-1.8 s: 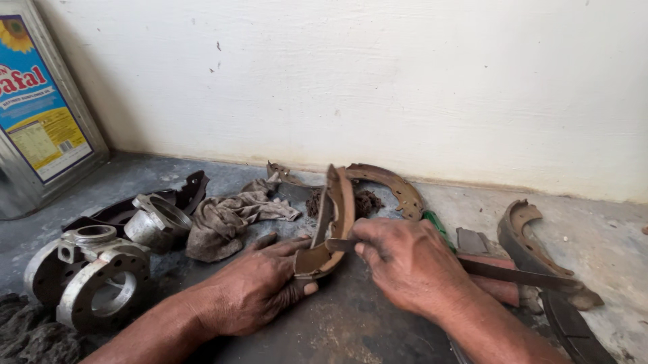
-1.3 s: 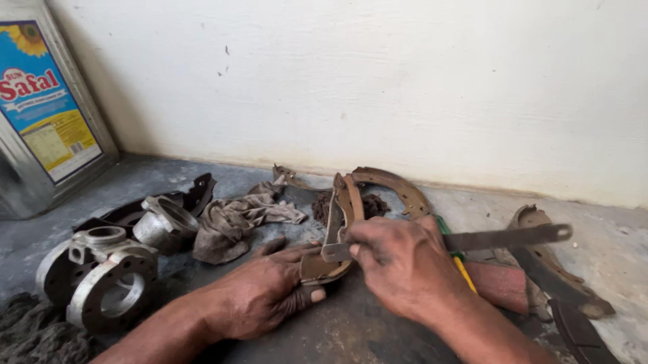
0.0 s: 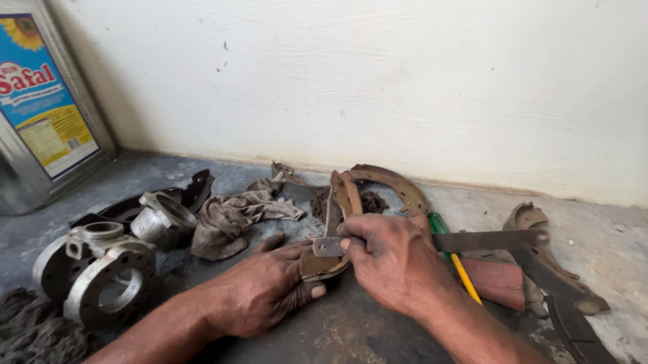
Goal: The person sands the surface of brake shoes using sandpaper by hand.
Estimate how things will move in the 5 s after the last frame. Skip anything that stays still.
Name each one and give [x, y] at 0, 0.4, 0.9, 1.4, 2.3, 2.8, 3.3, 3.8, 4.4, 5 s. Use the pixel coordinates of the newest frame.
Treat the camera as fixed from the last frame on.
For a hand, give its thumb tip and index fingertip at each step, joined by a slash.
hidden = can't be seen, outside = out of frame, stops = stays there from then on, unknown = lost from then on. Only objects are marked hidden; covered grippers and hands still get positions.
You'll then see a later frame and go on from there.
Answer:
rusty brake shoe with lever: [341, 220] [342, 218] [343, 216] [337, 261] [335, 264] [335, 271] [339, 272] [335, 272] [346, 258] [351, 244]
flat metal hacksaw blade: [437, 243] [437, 236] [457, 272] [459, 258] [459, 269] [459, 274] [468, 272] [454, 267] [475, 278] [460, 299]
left hand: [319, 294]/[337, 262] [322, 291]/[342, 259] [332, 292]/[335, 278] [328, 283]/[330, 263] [327, 300]/[340, 264] [322, 300]/[336, 269] [324, 302]/[329, 275] [323, 299]/[334, 269] [324, 325]/[294, 297] [324, 326]/[300, 295]
right hand: [342, 244]/[340, 240] [339, 256]/[341, 265] [336, 257]/[336, 262] [354, 245]/[355, 250] [353, 261]/[359, 270] [353, 258]/[358, 268] [362, 254]/[374, 267] [349, 256]/[360, 266] [366, 259]/[369, 257] [355, 263]/[366, 268]

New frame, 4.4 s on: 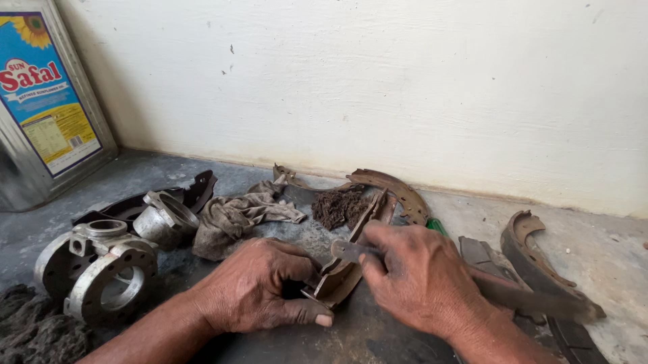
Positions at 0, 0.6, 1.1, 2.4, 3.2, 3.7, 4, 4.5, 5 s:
rusty brake shoe with lever: [349, 261] [354, 247] [352, 237] [336, 255] [347, 279] [364, 276] [360, 277] [360, 273] [361, 270]
flat metal hacksaw blade: [476, 283] [460, 304] [459, 306] [484, 302] [485, 273] [507, 260] [370, 236] [372, 247] [372, 256]
left hand: [327, 327]/[297, 299] [327, 328]/[302, 297] [323, 326]/[306, 294] [317, 274]/[304, 242] [316, 269]/[300, 248] [338, 335]/[302, 283] [348, 329]/[310, 286] [350, 324]/[308, 281] [353, 322]/[310, 280]
right hand: [368, 262]/[371, 260] [357, 266]/[368, 272] [344, 268]/[352, 267] [375, 260]/[384, 262] [384, 218]/[384, 215] [413, 202]/[422, 201] [371, 245]/[371, 215] [418, 276]/[381, 234] [418, 281]/[374, 240]

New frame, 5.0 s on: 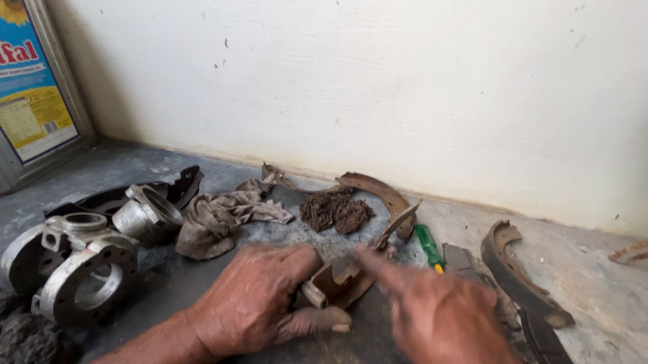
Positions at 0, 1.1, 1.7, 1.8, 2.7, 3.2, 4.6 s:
rusty brake shoe with lever: [354, 275] [350, 281] [349, 282] [339, 283] [346, 276] [347, 282] [325, 283]
flat metal hacksaw blade: [362, 261] [362, 267] [365, 264] [348, 276] [353, 272] [362, 261] [356, 267]
left hand: [345, 327]/[302, 283] [344, 328]/[311, 282] [338, 326]/[299, 285] [341, 327]/[314, 288] [341, 314]/[313, 275] [331, 302]/[302, 276] [308, 290]/[296, 237]
right hand: [407, 287]/[366, 245] [406, 305]/[378, 266] [398, 294]/[376, 256] [387, 296]/[364, 256] [368, 298]/[346, 247] [403, 289]/[373, 252] [370, 298]/[350, 244]

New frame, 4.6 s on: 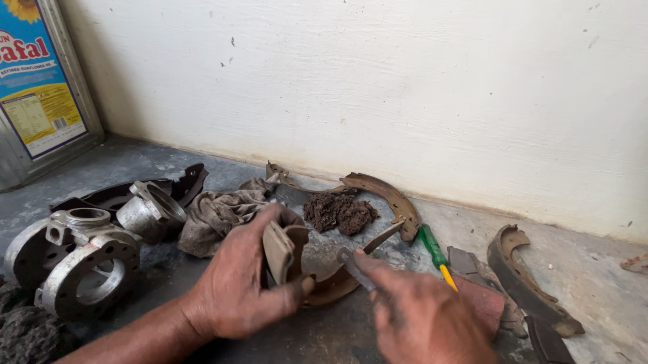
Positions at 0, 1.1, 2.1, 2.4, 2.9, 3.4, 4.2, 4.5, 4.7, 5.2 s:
rusty brake shoe with lever: [324, 283] [307, 288] [308, 283] [311, 283] [312, 285] [308, 286] [297, 277] [299, 285] [299, 280] [306, 282]
flat metal hacksaw blade: [355, 268] [355, 259] [356, 257] [346, 268] [367, 262] [392, 253] [348, 259] [373, 254] [343, 260] [383, 253]
left hand: [307, 290]/[295, 237] [308, 281]/[302, 229] [314, 296]/[311, 257] [313, 298]/[311, 263] [312, 299]/[306, 258] [311, 297]/[310, 255] [302, 295]/[299, 259] [303, 301]/[305, 259] stops
right hand: [369, 299]/[350, 244] [387, 285]/[359, 237] [386, 287]/[352, 238] [379, 278]/[346, 231] [404, 283]/[386, 240] [412, 275]/[393, 239] [384, 298]/[359, 249] [409, 276]/[376, 247] [373, 288]/[341, 237] [407, 280]/[388, 242]

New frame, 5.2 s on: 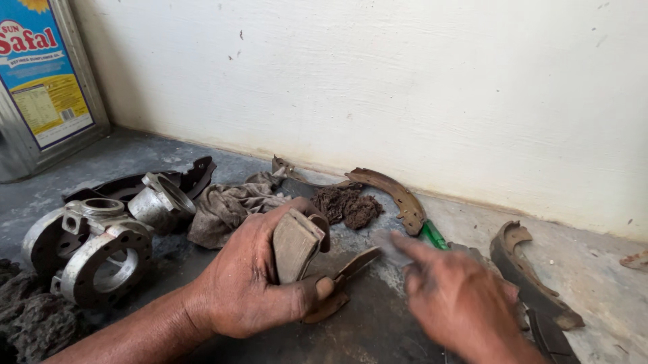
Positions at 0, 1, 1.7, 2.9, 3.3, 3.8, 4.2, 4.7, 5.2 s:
rusty brake shoe with lever: [322, 275] [331, 276] [334, 285] [280, 279] [279, 277] [281, 285] [217, 257] stops
flat metal hacksaw blade: [393, 249] [406, 246] [378, 255] [359, 274] [370, 324] [376, 312] [380, 319] [377, 346] [366, 351]
left hand: [324, 291]/[321, 252] outside/[364, 357] [332, 299]/[331, 263] [266, 296]/[284, 248] [256, 304]/[279, 247] [288, 303]/[297, 245] [311, 315]/[306, 293] [314, 312]/[303, 307] [310, 312]/[303, 301]
right hand: [417, 276]/[398, 238] [424, 280]/[410, 237] [390, 283]/[385, 245] [368, 300]/[361, 266] [402, 337]/[374, 309] [386, 343]/[400, 292] [396, 334]/[381, 304] [404, 354]/[391, 340] [397, 359]/[387, 340]

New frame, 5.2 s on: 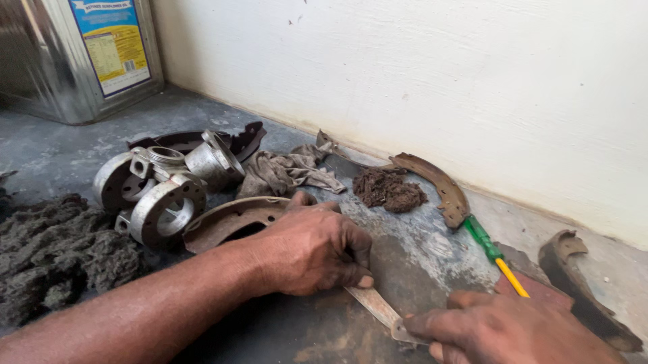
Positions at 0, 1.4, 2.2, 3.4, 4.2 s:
rusty brake shoe with lever: [273, 220] [344, 260] [345, 261] [342, 259] [349, 263]
flat metal hacksaw blade: [407, 334] [384, 294] [387, 306] [366, 272] [377, 280]
left hand: [365, 287]/[357, 276] [334, 279]/[358, 246] [331, 280]/[360, 248] [334, 279]/[359, 242] [336, 282]/[359, 254]
right hand: [442, 348]/[428, 328] [410, 325]/[395, 301] [406, 322]/[381, 294] [385, 304]/[372, 273] [398, 309]/[379, 273]

